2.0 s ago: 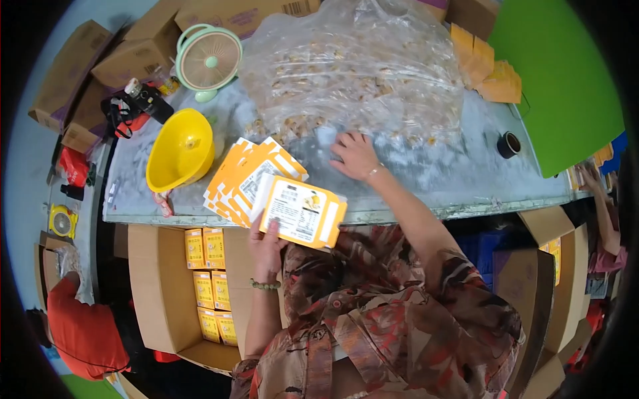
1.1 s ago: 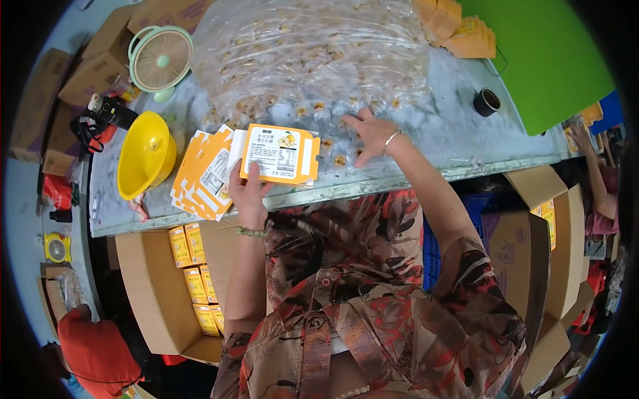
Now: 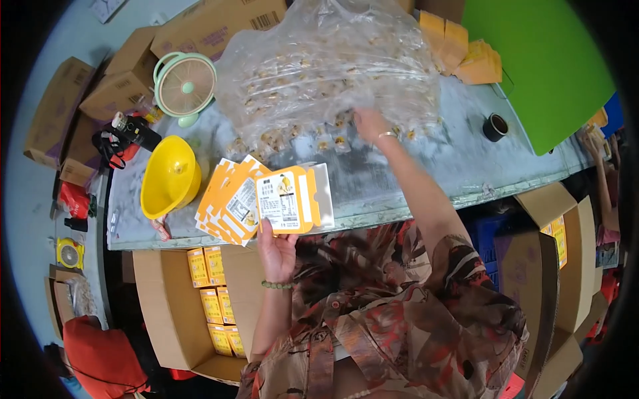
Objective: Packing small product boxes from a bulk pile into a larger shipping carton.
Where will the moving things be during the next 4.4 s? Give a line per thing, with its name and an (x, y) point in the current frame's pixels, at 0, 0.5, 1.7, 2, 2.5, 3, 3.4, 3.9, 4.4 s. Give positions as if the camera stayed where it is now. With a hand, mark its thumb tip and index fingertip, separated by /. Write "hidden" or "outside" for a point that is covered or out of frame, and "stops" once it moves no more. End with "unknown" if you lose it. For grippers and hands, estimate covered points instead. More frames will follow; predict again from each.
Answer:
yellow and white product box: (288, 199) (278, 194) (313, 175) (321, 172) (312, 164) (301, 173) (314, 167) (335, 202) (330, 228)
handful of wrapped candies: (345, 128) (341, 160) (363, 178) (361, 175) hidden hidden hidden hidden hidden
left hand: (262, 223)/(270, 210) (256, 218)/(261, 208) (289, 186)/(287, 179) (301, 182)/(300, 177) (291, 187)/(295, 178) (282, 194)/(283, 186) (293, 194)/(288, 182) (323, 208)/(294, 170) (292, 209)/(300, 199)
right hand: (352, 118)/(353, 112) (339, 169)/(334, 150) (371, 201)/(368, 156) (352, 187)/(349, 159) (351, 167)/(353, 148) (368, 149)/(365, 144) (349, 160)/(346, 160) (363, 161)/(369, 137) (346, 198)/(337, 184)

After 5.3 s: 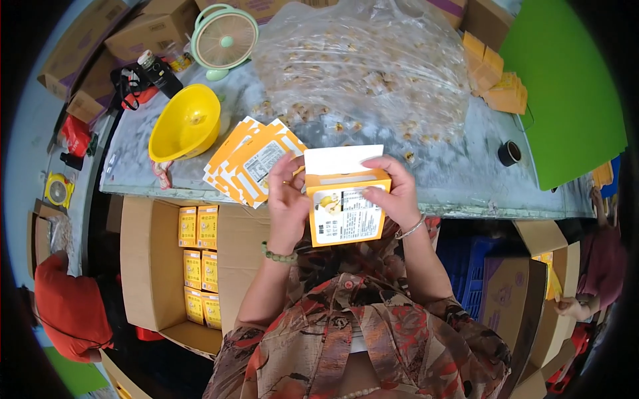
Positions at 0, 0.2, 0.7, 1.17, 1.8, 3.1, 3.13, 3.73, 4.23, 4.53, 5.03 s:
yellow and white product box: (345, 202) (330, 187) (222, 222) (215, 275) (242, 271) hidden hidden hidden hidden hidden hidden
yellow and white product box: (261, 164) (261, 164) (261, 164) (261, 164) (261, 164) (346, 98) (363, 97) (388, 168) (361, 211) (352, 188) (344, 209)
left hand: (315, 191)/(301, 159) (279, 196)/(317, 195) (209, 235)/(212, 224) (218, 291)/(219, 290) (242, 283)/(231, 284) (308, 209)/(295, 185) (315, 211)/(304, 185) (339, 151)/(330, 125) (362, 212)/(353, 180) (344, 184)/(322, 152) (316, 176)/(321, 165)
right hand: (362, 192)/(367, 170) (346, 191)/(353, 159) (232, 195)/(224, 193) (266, 222)/(261, 223) (284, 222)/(279, 220) (385, 111)/(381, 104) (403, 115)/(399, 107) (430, 170)/(425, 166) (384, 174)/(379, 170) (381, 175)/(400, 144) (370, 178)/(365, 168)

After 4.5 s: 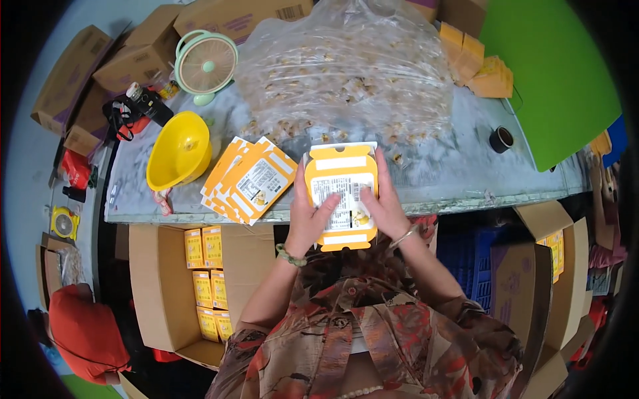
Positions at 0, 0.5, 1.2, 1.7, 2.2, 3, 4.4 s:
yellow and white product box: (342, 197) (337, 219) (320, 214) (274, 191) (278, 177) (332, 163) (315, 159)
handful of wrapped candies: (337, 136) (337, 136) (337, 136) (334, 154) (374, 159) (379, 165) hidden
left hand: (334, 194)/(310, 165) (305, 190)/(311, 177) (282, 207)/(283, 199) (243, 207)/(249, 202) (249, 192)/(252, 188) (304, 173)/(303, 172) (284, 172)/(293, 167)
right hand: (369, 180)/(385, 147) (359, 185)/(353, 175) (352, 174)/(352, 165) (330, 165)/(327, 150) (394, 177)/(399, 150) (362, 174)/(360, 153) (367, 168)/(370, 147)

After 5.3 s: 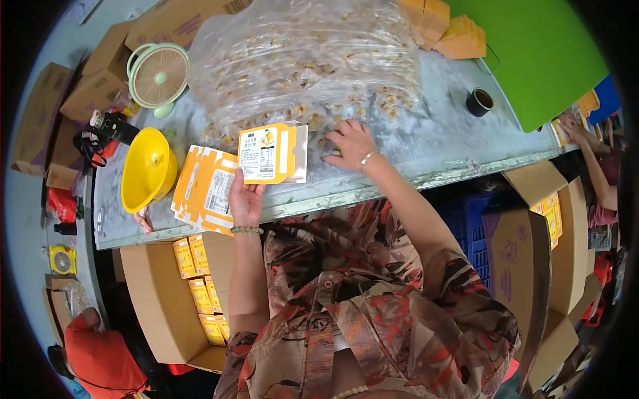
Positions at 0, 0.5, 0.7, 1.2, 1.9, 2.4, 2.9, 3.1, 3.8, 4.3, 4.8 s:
yellow and white product box: (270, 154) (269, 153) (270, 154) (300, 151) (291, 132) (286, 146) (314, 130) (322, 176) (310, 209) (313, 218) (308, 216)
handful of wrapped candies: (330, 145) (325, 148) (347, 157) (350, 156) hidden hidden hidden hidden hidden hidden hidden
left hand: (235, 172)/(247, 165) (235, 170)/(246, 164) (238, 169)/(245, 165) (269, 157)/(270, 156) (269, 162)/(276, 153) (259, 171)/(262, 160) (288, 180)/(285, 167) (296, 182)/(267, 144) (275, 191)/(274, 173) (298, 209)/(288, 196) (291, 212)/(281, 198)
right hand: (330, 160)/(330, 132) (322, 162)/(325, 139) (345, 171)/(340, 145) (356, 172)/(353, 141) (333, 105)/(332, 92) (340, 130)/(339, 125) (334, 130)/(335, 127) (332, 146)/(331, 138) (326, 176)/(321, 155) (320, 197)/(323, 187) (317, 211)/(317, 192)

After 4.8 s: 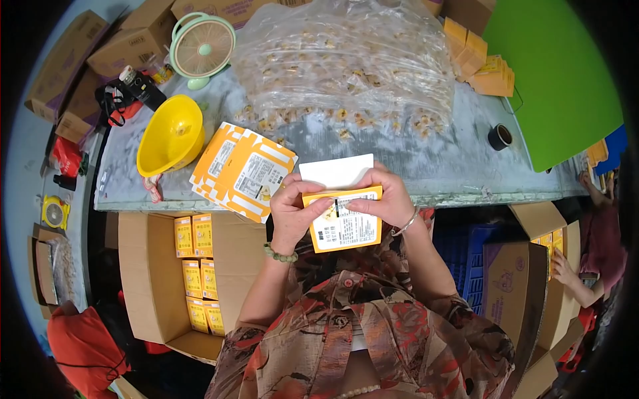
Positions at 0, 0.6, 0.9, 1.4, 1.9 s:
yellow and white product box: (343, 209) (317, 189) (202, 225) (209, 282) (217, 271)
flat yellow and white product box: (256, 177) (256, 177) (256, 177) (283, 163) (293, 162)
left hand: (327, 203)/(321, 188) (277, 204)/(317, 201) (194, 256)/(192, 243) (210, 294)/(208, 297) (215, 283)/(210, 289)
right hand: (352, 207)/(355, 189) (324, 194)/(327, 114) (252, 190)/(240, 159) (295, 168)/(290, 161) (314, 151)/(315, 145)

